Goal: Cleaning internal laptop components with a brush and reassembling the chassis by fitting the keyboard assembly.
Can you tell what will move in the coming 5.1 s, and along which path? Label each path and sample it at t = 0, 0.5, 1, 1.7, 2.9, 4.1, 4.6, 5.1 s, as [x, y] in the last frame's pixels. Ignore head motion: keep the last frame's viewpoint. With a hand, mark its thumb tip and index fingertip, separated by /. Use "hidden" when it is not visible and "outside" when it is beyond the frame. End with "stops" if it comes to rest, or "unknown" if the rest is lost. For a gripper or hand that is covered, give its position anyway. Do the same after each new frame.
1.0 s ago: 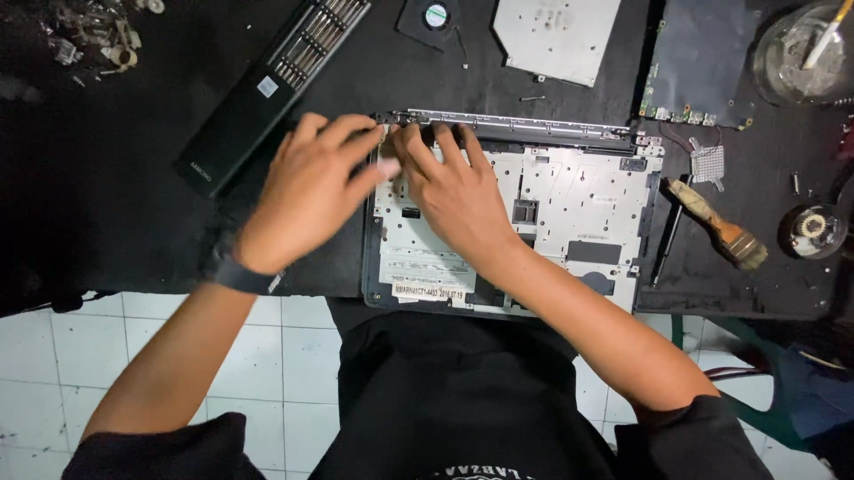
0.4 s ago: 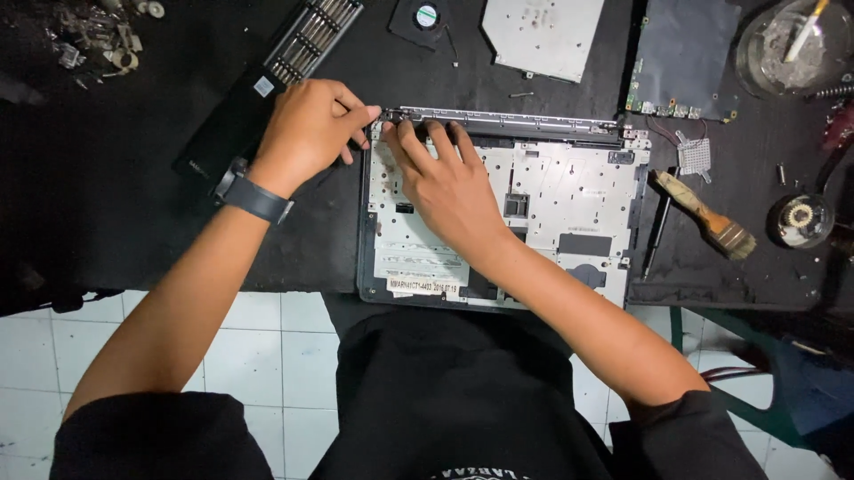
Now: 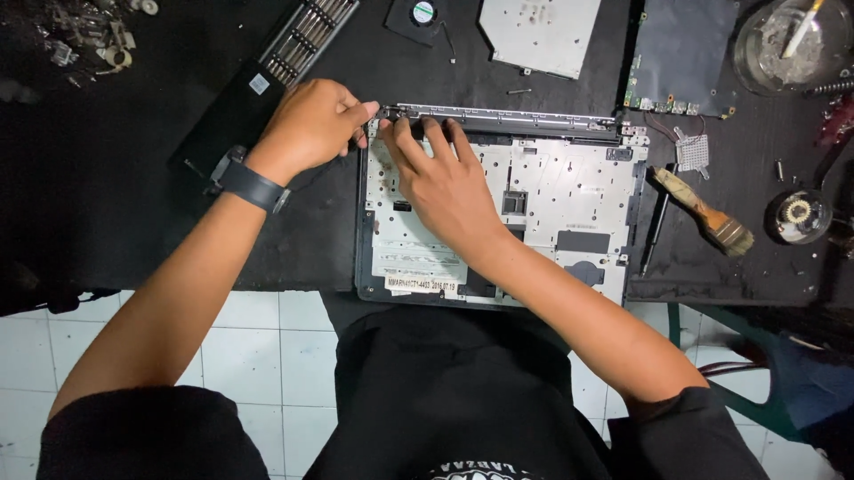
left hand: [378, 103]/[361, 142] [371, 119]/[358, 135] [381, 145]/[374, 107] [378, 145]/[369, 114] [373, 138]/[367, 106] [386, 138]/[376, 112] stops
right hand: [406, 161]/[386, 123] [396, 149]/[383, 116] [609, 187]/[636, 149] [597, 197]/[628, 150] [604, 181]/[630, 139] [608, 186]/[632, 144] stops

